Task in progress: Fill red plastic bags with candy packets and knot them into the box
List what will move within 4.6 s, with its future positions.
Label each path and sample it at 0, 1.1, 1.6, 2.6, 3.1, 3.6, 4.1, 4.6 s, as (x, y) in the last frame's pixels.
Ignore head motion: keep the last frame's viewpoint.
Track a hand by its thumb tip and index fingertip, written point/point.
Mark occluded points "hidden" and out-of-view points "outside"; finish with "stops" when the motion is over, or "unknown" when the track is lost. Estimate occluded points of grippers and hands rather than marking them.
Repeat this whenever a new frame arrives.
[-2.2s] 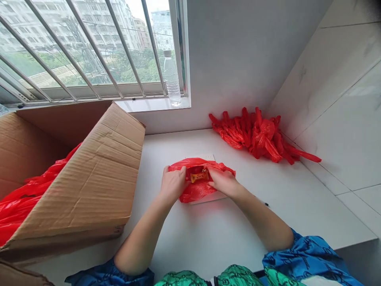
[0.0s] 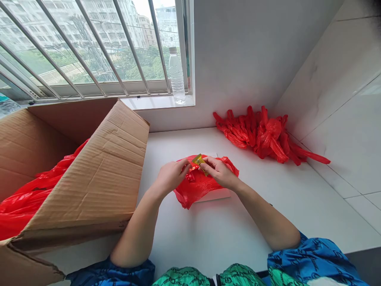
red plastic bag: (202, 182) (204, 172) (204, 176) (203, 183) (203, 183) (203, 183) (205, 175) (207, 177)
yellow candy packet: (199, 160) (210, 157) (206, 161) (198, 164) (200, 164) (203, 162) (204, 164) (209, 168)
left hand: (189, 166)/(190, 172) (189, 158)/(191, 160) (193, 162)/(197, 162) (196, 161)/(200, 157) (196, 159)/(198, 158) (200, 165)/(197, 152) (193, 177)/(193, 165) (186, 175)/(195, 173)
right hand: (202, 164)/(198, 168) (213, 159)/(210, 157) (207, 159)/(202, 156) (202, 172)/(197, 172) (204, 168)/(197, 174) (204, 169)/(205, 173) (213, 164)/(210, 167) (213, 171)/(214, 171)

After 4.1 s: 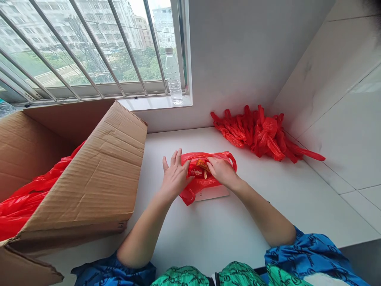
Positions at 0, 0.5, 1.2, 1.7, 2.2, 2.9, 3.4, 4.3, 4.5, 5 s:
red plastic bag: (204, 175) (205, 176) (203, 174) (199, 164) (206, 166) (204, 168) (200, 171) (201, 183) (200, 180) (207, 172)
left hand: (192, 177)/(191, 165) (185, 175)/(193, 173) (199, 199)/(199, 193) (158, 156)/(159, 146) (206, 149)/(210, 146) (199, 150)/(203, 141) (197, 145)/(200, 147) (201, 149)/(202, 149) (201, 149)/(202, 148) (216, 169)/(211, 152)
right hand: (211, 164)/(208, 167) (211, 170)/(212, 170) (231, 160)/(236, 154) (242, 130)/(239, 132) (203, 155)/(199, 134) (209, 154)/(207, 156) (213, 153)/(214, 157) (205, 203)/(192, 185) (204, 185)/(195, 182) (211, 144)/(207, 155)

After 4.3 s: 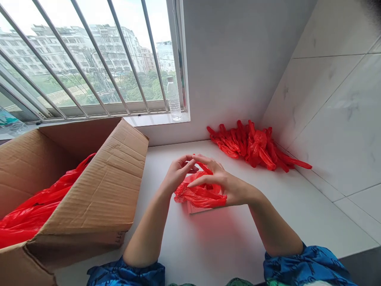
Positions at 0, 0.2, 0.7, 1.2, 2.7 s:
red plastic bag: (198, 191) (198, 188) (204, 180) (202, 180) (195, 180)
left hand: (198, 160)/(200, 160) (198, 159)/(199, 159) (212, 177)/(207, 162) (206, 169)/(197, 152) (185, 158)/(185, 156)
right hand: (202, 209)/(190, 191) (201, 191)/(193, 189) (207, 155)/(204, 165) (208, 157)/(209, 165) (217, 187)/(210, 184)

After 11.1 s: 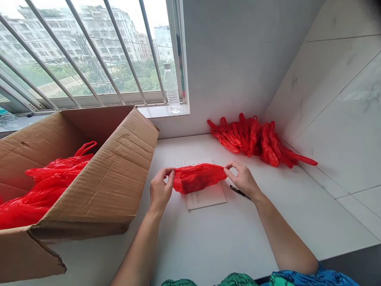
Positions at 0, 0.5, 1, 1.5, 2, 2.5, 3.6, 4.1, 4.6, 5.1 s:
red plastic bag: (198, 177) (200, 179) (201, 178) (207, 180) (200, 185) (202, 182) (206, 177) stops
red and white candy packet: hidden hidden hidden hidden (192, 188) (193, 186) (199, 180) (197, 186) (198, 183) (197, 183)
left hand: (174, 172)/(175, 170) (181, 174)/(183, 174) (170, 184)/(173, 187) (200, 195)/(202, 193) (192, 196)/(186, 187) (190, 191)/(190, 187) (195, 189)/(192, 182) (188, 186)/(189, 191) (189, 187)/(187, 194) (187, 186)/(186, 194)
right hand: (225, 169)/(225, 170) (221, 168)/(221, 172) (209, 181)/(205, 182) (203, 201)/(199, 176) (215, 188)/(215, 181) (210, 175)/(209, 172) (203, 178)/(202, 181) (202, 182)/(200, 182) (204, 179)/(204, 184) (205, 177)/(204, 184)

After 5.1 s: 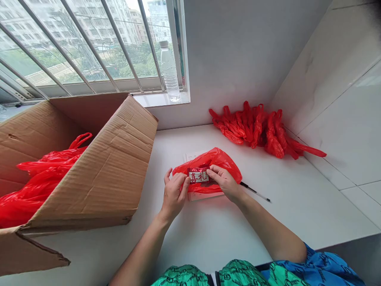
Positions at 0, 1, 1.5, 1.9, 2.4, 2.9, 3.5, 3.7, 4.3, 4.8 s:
red and white candy packet: (199, 176) (200, 184) (199, 183) (199, 183) (197, 185) (198, 183) (198, 182) (198, 182) (198, 182) hidden
red candy packet with white round label: hidden hidden hidden hidden hidden (207, 171) (207, 171) (206, 170) (198, 171) (198, 185)
left hand: (188, 179)/(188, 187) (190, 180)/(190, 182) (188, 178)/(187, 184) (187, 179)/(187, 185) (189, 179)/(190, 184) (191, 181)/(189, 179) (193, 182)/(190, 171) (193, 182)/(191, 171) (186, 179)/(190, 171) (189, 179)/(190, 184)
right hand: (207, 170)/(206, 177) (201, 183)/(197, 179) (205, 173)/(207, 180) (206, 173)/(207, 180) (202, 177)/(200, 176) (214, 167)/(212, 168) (217, 168)/(211, 163) (209, 172)/(208, 163) (212, 177)/(206, 177) (205, 178)/(200, 175)

